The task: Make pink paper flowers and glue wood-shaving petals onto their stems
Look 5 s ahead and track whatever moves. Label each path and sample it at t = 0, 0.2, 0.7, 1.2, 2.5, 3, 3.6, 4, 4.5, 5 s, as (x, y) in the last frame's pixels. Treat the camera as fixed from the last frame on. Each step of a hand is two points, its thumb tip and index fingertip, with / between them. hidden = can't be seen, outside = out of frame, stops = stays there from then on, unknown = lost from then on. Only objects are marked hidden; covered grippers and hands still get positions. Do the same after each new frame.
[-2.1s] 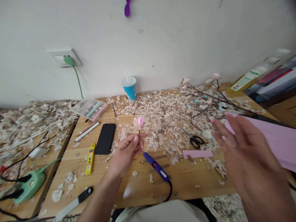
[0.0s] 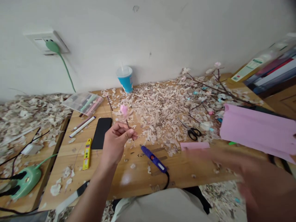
pink paper flower on a twig stem: (124, 111) (131, 114) (117, 121) (126, 117) (128, 124) (135, 113) (124, 101) (124, 102) (99, 112) (94, 122)
left hand: (135, 129)/(128, 130) (130, 124)/(132, 127) (137, 133)/(132, 135) (148, 132)/(142, 134) (158, 134)/(154, 133) (157, 131)/(154, 130) (141, 125)/(140, 125) (140, 129)/(140, 127) (114, 132)/(115, 131) (109, 139)/(111, 138)

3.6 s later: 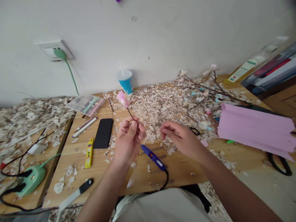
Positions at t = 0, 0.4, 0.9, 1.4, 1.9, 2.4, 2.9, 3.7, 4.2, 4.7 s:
pink paper flower on a twig stem: (123, 100) (123, 100) (101, 111) (97, 120) (112, 152) (101, 148) (93, 151) (150, 116) (167, 104) (166, 101)
blue hot glue gun: (153, 157) (153, 157) (153, 157) (157, 158) (143, 129) (121, 99) (116, 96) (119, 97) stops
left hand: (139, 122)/(138, 122) (137, 125)/(137, 123) (115, 129)/(115, 128) (110, 136)/(112, 135) (120, 164)/(123, 164) (107, 161)/(111, 162) (98, 163)/(104, 163) (158, 132)/(158, 134) (181, 120)/(180, 124) (176, 118)/(175, 120)
right hand: (163, 129)/(161, 133) (204, 121)/(190, 119) (157, 167)/(156, 157) (157, 170)/(158, 157) (141, 147)/(149, 129) (118, 107)/(122, 105) (112, 103)/(116, 100) (213, 83)/(214, 90) unknown

